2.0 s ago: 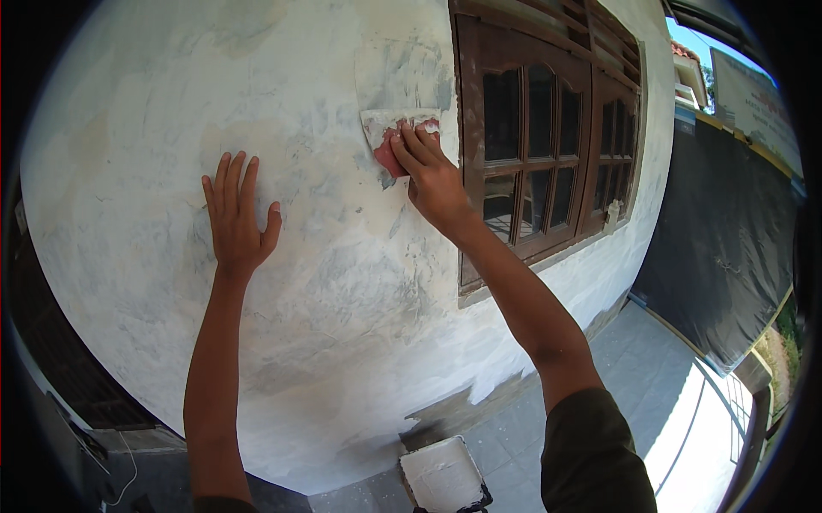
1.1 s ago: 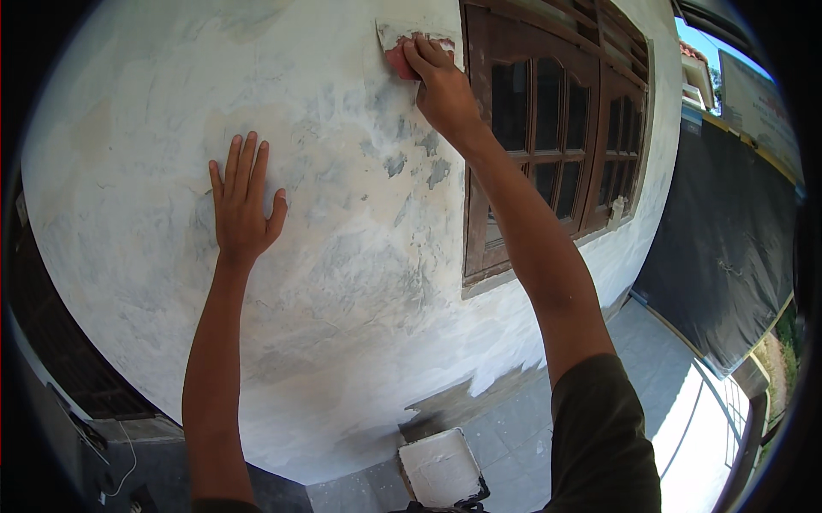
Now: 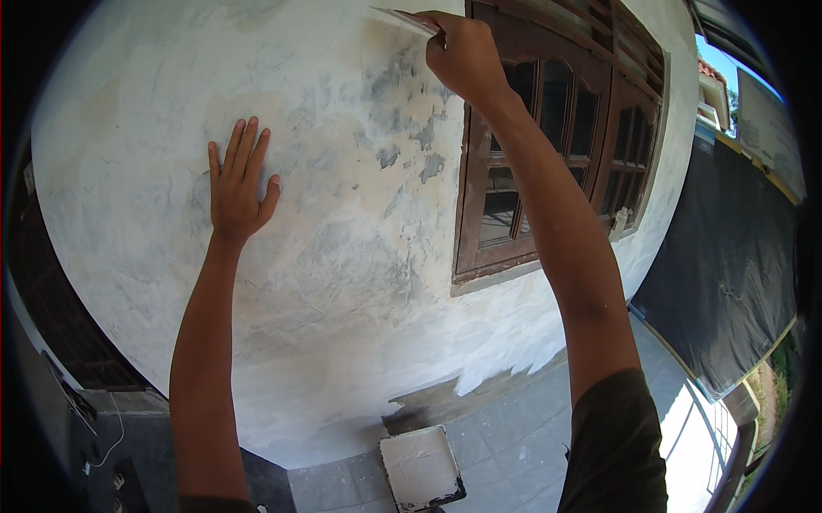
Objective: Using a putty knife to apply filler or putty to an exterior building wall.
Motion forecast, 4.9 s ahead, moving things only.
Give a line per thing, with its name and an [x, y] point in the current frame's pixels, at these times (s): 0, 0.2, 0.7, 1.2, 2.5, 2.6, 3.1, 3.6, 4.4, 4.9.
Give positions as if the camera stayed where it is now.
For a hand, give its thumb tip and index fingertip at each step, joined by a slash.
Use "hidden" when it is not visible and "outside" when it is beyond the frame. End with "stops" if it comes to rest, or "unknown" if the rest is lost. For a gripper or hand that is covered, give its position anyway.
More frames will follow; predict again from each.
red putty knife: [411, 22] [392, 32] [404, 173] [412, 76] [409, 141] [428, 40] [419, 107] [411, 105] [404, 126] [437, 9]
right hand: [437, 41]/[418, 21] [410, 49]/[383, 27] [420, 188]/[394, 162] [419, 100]/[399, 66] [439, 148]/[413, 129] [453, 87]/[430, 61] [445, 121]/[423, 89] [425, 128]/[410, 110] [412, 152]/[391, 116] [453, 30]/[430, 13]

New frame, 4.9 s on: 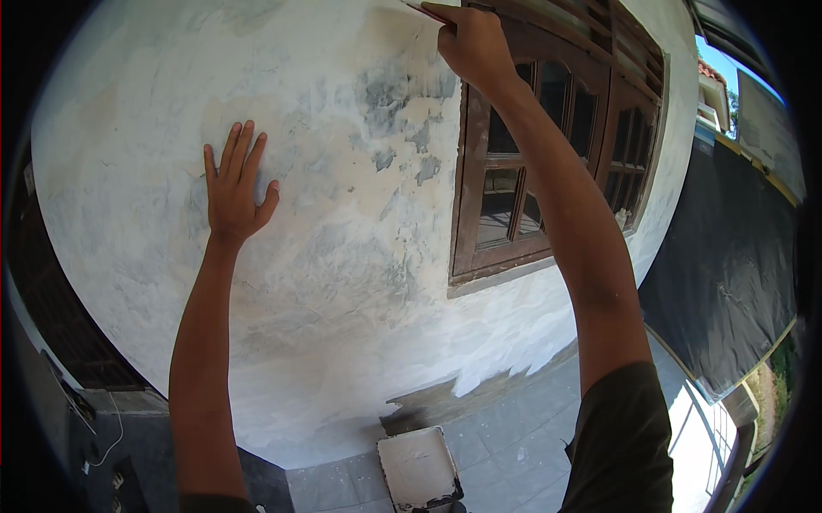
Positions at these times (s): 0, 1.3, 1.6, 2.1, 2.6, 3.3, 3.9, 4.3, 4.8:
red putty knife: [428, 12] [388, 189] [415, 19] [401, 136] [398, 141] [403, 86] [403, 45] [372, 82] [413, 53]
right hand: [443, 32]/[421, 16] [412, 183]/[393, 157] [432, 32]/[422, 26] [427, 139]/[406, 118] [405, 166]/[388, 132] [412, 108]/[393, 75] [432, 68]/[406, 48] [385, 89]/[378, 83] [432, 76]/[410, 40]

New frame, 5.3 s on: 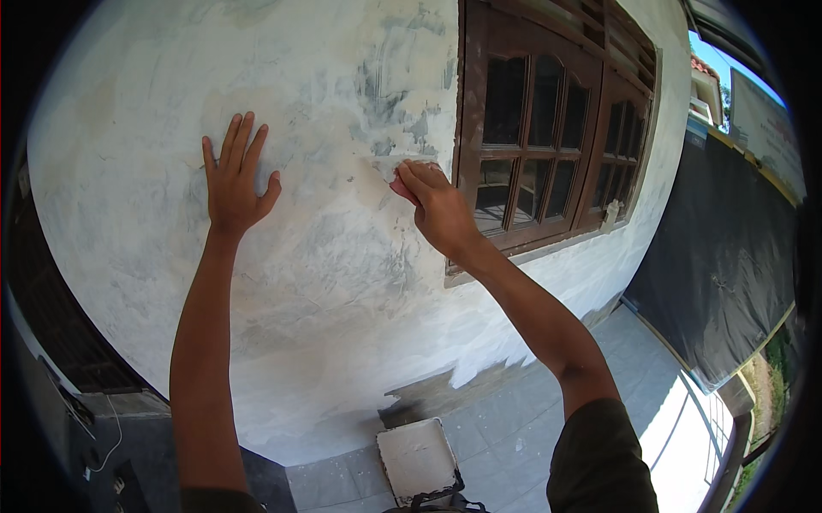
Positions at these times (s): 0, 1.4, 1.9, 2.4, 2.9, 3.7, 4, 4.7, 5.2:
red putty knife: [403, 177] [401, 84] [395, 147] [441, 58] [406, 51] [395, 177] [430, 157] [416, 121] [405, 96]
right hand: [420, 186]/[404, 156] [404, 108]/[397, 71] [406, 175]/[392, 136] [456, 88]/[441, 46] [410, 71]/[403, 36] [406, 203]/[396, 166] [454, 178]/[431, 161] outside [421, 118]/[407, 95]

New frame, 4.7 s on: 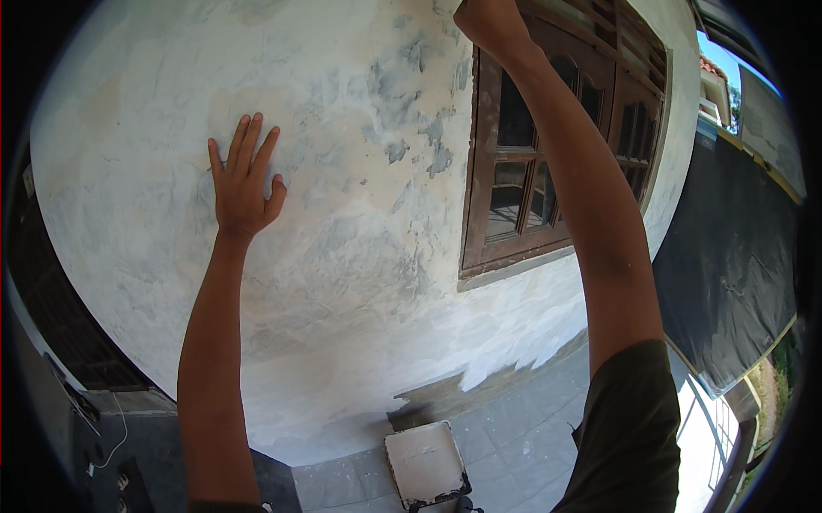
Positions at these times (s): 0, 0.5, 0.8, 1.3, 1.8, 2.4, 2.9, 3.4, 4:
red putty knife: [425, 123] [414, 97] [407, 181] [390, 111] outside [393, 166] [390, 104] [412, 1] [400, 174]
right hand: outside [430, 120]/[415, 96] [441, 181]/[415, 165] [397, 138]/[383, 104] [419, 29]/[391, 9] [412, 169]/[388, 149] [393, 133]/[384, 97] [434, 23]/[416, 5] [412, 182]/[394, 157]

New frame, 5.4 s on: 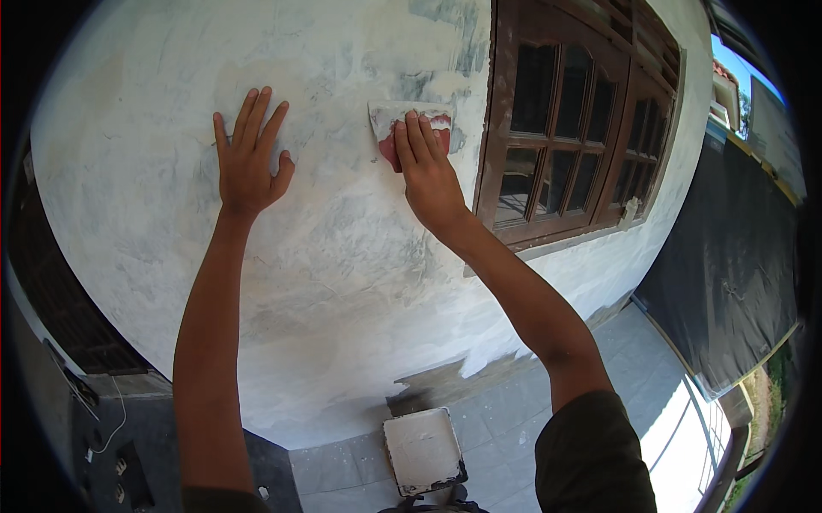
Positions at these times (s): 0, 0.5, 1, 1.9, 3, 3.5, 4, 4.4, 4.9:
red putty knife: [410, 132] [417, 69] [415, 205] [410, 146] [446, 63] [402, 161] [421, 111] [421, 131] [438, 119]
right hand: [413, 158]/[403, 123] [418, 89]/[415, 55] [444, 218]/[417, 200] [413, 167]/[406, 132] [459, 98]/[440, 65] [427, 166]/[411, 135] [424, 139]/[416, 102] [451, 158]/[430, 133] [444, 150]/[426, 112]

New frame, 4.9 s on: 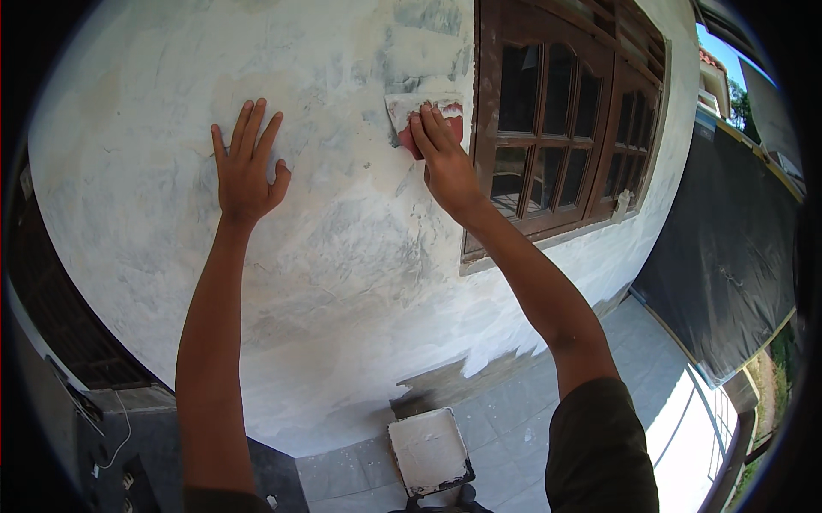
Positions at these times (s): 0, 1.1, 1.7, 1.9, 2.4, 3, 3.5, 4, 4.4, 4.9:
red putty knife: [424, 123] [406, 82] [407, 155] [406, 51] [404, 184] [398, 146] [408, 43] [405, 158] [411, 80] [396, 144]
right hand: [432, 153]/[412, 117] [424, 107]/[405, 83] [419, 169]/[400, 139] [420, 78]/[402, 44] [413, 198]/[397, 167] [399, 165]/[388, 140] [426, 77]/[412, 46] [427, 167]/[411, 141] [415, 100]/[405, 73] [422, 164]/[397, 145]

